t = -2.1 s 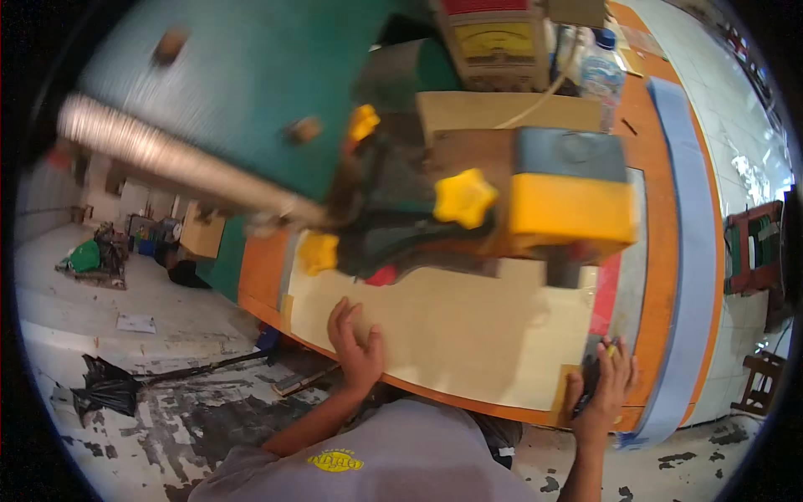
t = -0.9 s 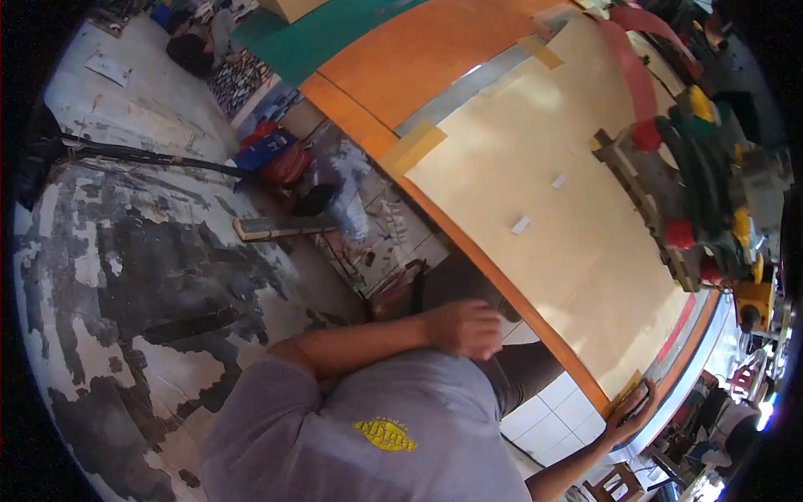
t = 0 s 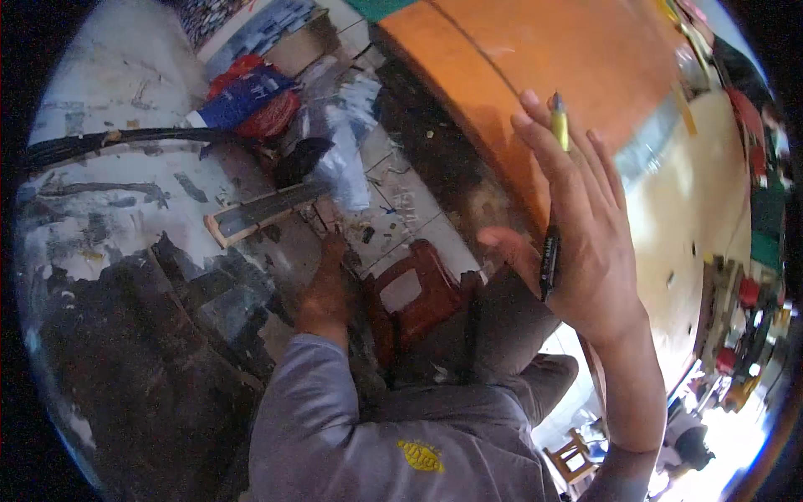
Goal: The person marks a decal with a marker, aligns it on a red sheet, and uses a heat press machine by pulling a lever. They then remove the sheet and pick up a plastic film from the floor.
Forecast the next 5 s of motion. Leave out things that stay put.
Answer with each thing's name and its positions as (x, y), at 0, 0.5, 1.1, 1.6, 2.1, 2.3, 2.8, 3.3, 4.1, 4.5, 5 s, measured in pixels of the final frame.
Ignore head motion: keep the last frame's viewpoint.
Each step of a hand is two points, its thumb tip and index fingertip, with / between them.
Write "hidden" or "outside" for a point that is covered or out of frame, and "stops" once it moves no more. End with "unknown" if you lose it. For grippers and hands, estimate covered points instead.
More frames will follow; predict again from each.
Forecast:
black pen with yellow grip: (553, 207) (551, 143) (557, 199) (562, 208) (595, 251) (601, 260) (553, 202) (545, 163) (635, 392) (631, 408) (653, 407)
pink and blue printed card: hidden hidden hidden hidden hidden hidden hidden hidden (510, 255) (634, 383) (655, 390)
right hand: (502, 221)/(530, 118) (496, 173)/(518, 102) (516, 194)/(573, 122) (530, 199)/(580, 129) (565, 222)/(636, 167) (571, 226)/(643, 180) (521, 192)/(599, 116) (491, 182)/(504, 123) (599, 401)/(654, 380) (625, 397)/(650, 382) (637, 407)/(665, 396)

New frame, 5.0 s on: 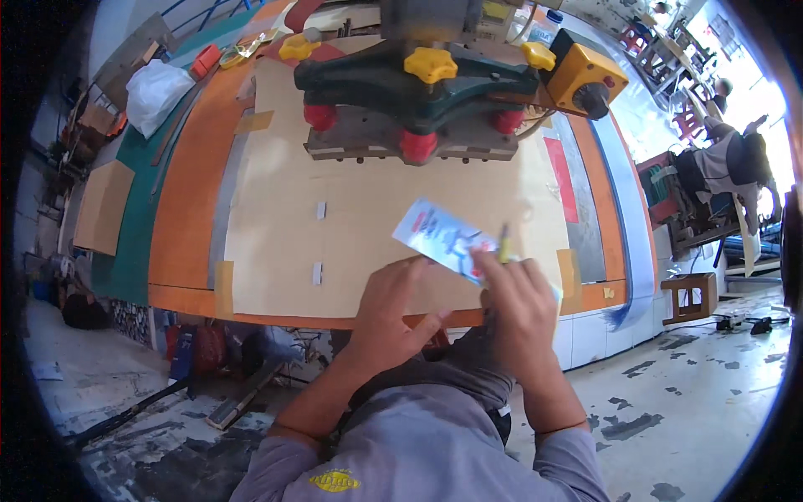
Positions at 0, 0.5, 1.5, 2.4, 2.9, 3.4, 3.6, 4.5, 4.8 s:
black pen with yellow grip: (499, 264) (513, 282) (497, 223) (496, 219) (503, 212) (507, 229) (505, 231) (503, 226) (509, 222)
pink and blue printed card: (470, 255) (441, 261) (466, 276) stops
left hand: (438, 306)/(427, 252) (435, 309)/(433, 267) (454, 324)/(460, 287) stops
right hand: (482, 287)/(484, 244) (491, 265)/(480, 249) (461, 232)/(464, 234) (463, 231)/(466, 234) (470, 222)/(467, 227) (469, 240)/(471, 242) (467, 240)/(470, 243) (468, 239)/(472, 243) (474, 232)/(472, 237)

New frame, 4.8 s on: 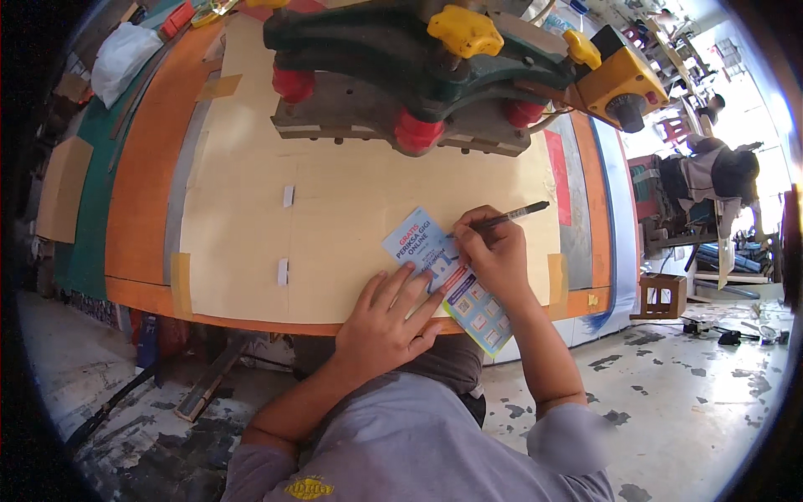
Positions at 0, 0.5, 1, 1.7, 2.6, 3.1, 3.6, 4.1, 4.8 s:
black pen with yellow grip: (499, 220) (507, 297) (492, 355) (586, 267) (543, 295) (551, 288) (582, 276) (589, 272) (477, 333)
pink and blue printed card: (449, 280) (450, 284) (460, 293) (584, 223) (591, 228) (591, 228) (590, 238) (592, 240) (471, 268)
left hand: (436, 322)/(438, 285) (440, 323)/(443, 279) (419, 327)/(421, 290) (356, 325)/(357, 310) (284, 279)/(281, 256) (272, 282)/(267, 257) (270, 277)/(267, 255) (269, 275)/(265, 254) (421, 307)/(438, 279)
right hand: (459, 228)/(457, 233) (469, 285)/(471, 252) (480, 334)/(474, 307) (597, 237)/(614, 226) (535, 272)/(551, 248) (553, 265)/(568, 246) (569, 257)/(598, 247) (575, 255)/(605, 238) (462, 338)/(468, 315)

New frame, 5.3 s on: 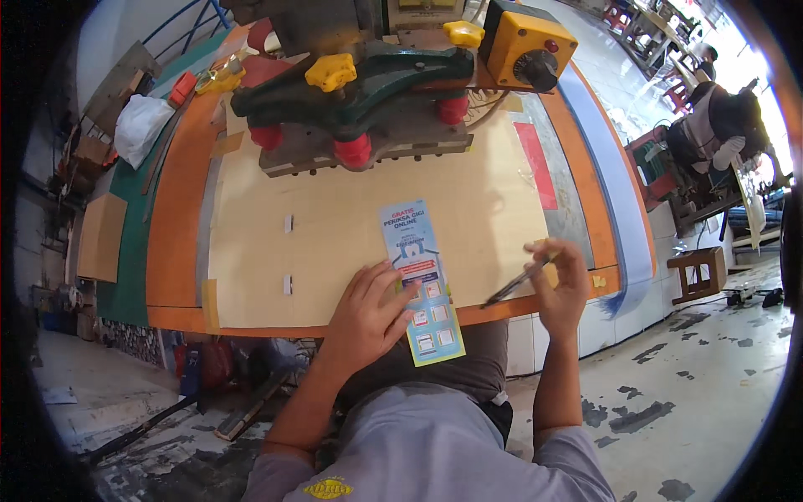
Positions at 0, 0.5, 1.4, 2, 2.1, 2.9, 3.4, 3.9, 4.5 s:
black pen with yellow grip: (517, 281) (569, 273) (554, 271) (544, 251) (573, 233) (570, 201) (571, 194) (597, 192) (576, 206)
pink and blue printed card: (423, 282) (418, 281) (418, 282) (419, 280) (420, 278) (421, 275) (448, 282) (569, 227) (571, 219)
left hand: (408, 310)/(412, 283) (407, 314)/(410, 285) (411, 314)/(410, 284) (412, 311)/(410, 280) (412, 310)/(410, 279) (424, 344)/(413, 282) (427, 328)/(452, 303) (563, 268)/(590, 240) (420, 258)/(422, 241)
right hand: (532, 263)/(541, 238) (541, 248)/(534, 234) (536, 246)/(535, 236) (539, 240)/(546, 222) (552, 242)/(559, 227) (581, 219)/(587, 216) (581, 208)/(585, 206) (608, 211)/(610, 210) (581, 222)/(590, 211)

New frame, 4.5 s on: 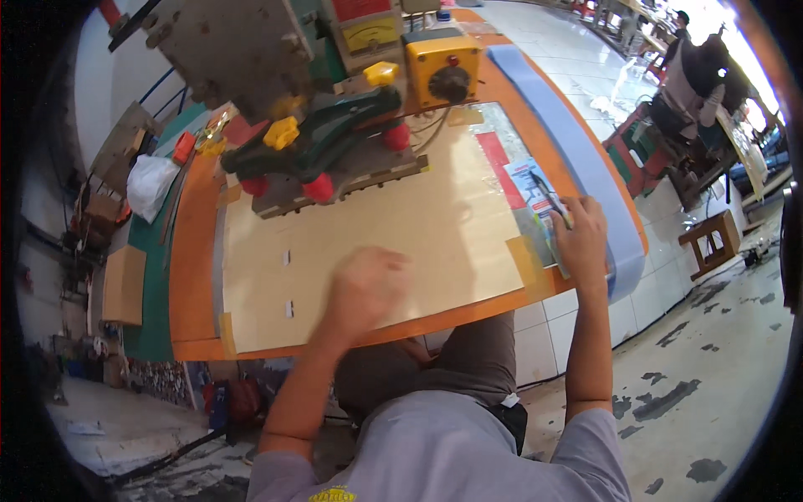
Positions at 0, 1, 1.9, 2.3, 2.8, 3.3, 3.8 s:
left hand: (398, 272)/(399, 257) (327, 339)/(311, 300) (463, 295)/(478, 270) (479, 289)/(493, 269) (481, 286)/(489, 274) (481, 288)/(486, 276) (492, 295)/(497, 280)
right hand: (555, 213)/(562, 200) (540, 243)/(534, 224) (549, 301)/(563, 295) (535, 303)/(550, 293) (520, 289)/(534, 276) (525, 287)/(536, 276) (525, 284)/(534, 282)

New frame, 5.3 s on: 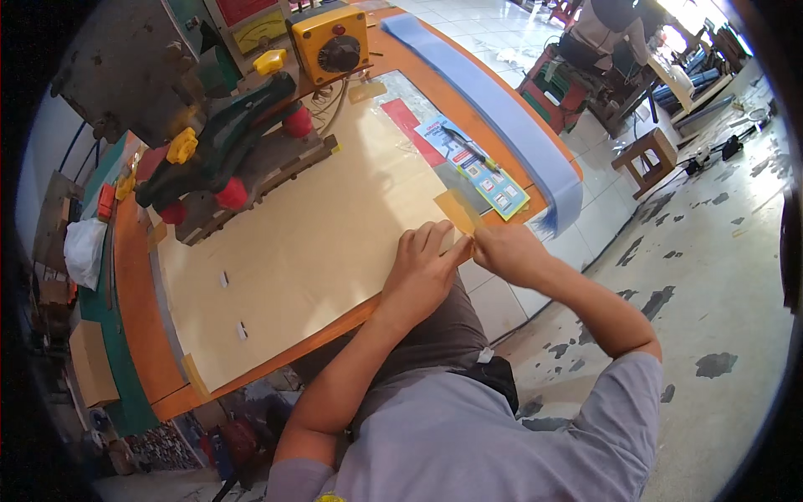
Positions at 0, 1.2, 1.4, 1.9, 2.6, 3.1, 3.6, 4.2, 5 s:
strip of brown tape: (457, 213) (457, 213) (457, 213) (458, 213) (468, 202) (478, 185) (482, 268) (290, 345) (289, 324)
left hand: (449, 262)/(467, 234) (450, 266)/(467, 234) (449, 265)/(467, 234) (449, 264)/(469, 233) (453, 260)/(457, 223) (456, 260)/(460, 223) (481, 307)/(466, 247) (292, 330)/(292, 328) (294, 318)/(288, 312)
right hand: (475, 244)/(488, 240) (481, 260)/(483, 247) (476, 256)/(485, 247) (479, 242)/(487, 231) (499, 195)/(503, 192) (521, 180)/(527, 177) (506, 270)/(504, 257) (395, 122)/(389, 105) (365, 92)/(365, 88)

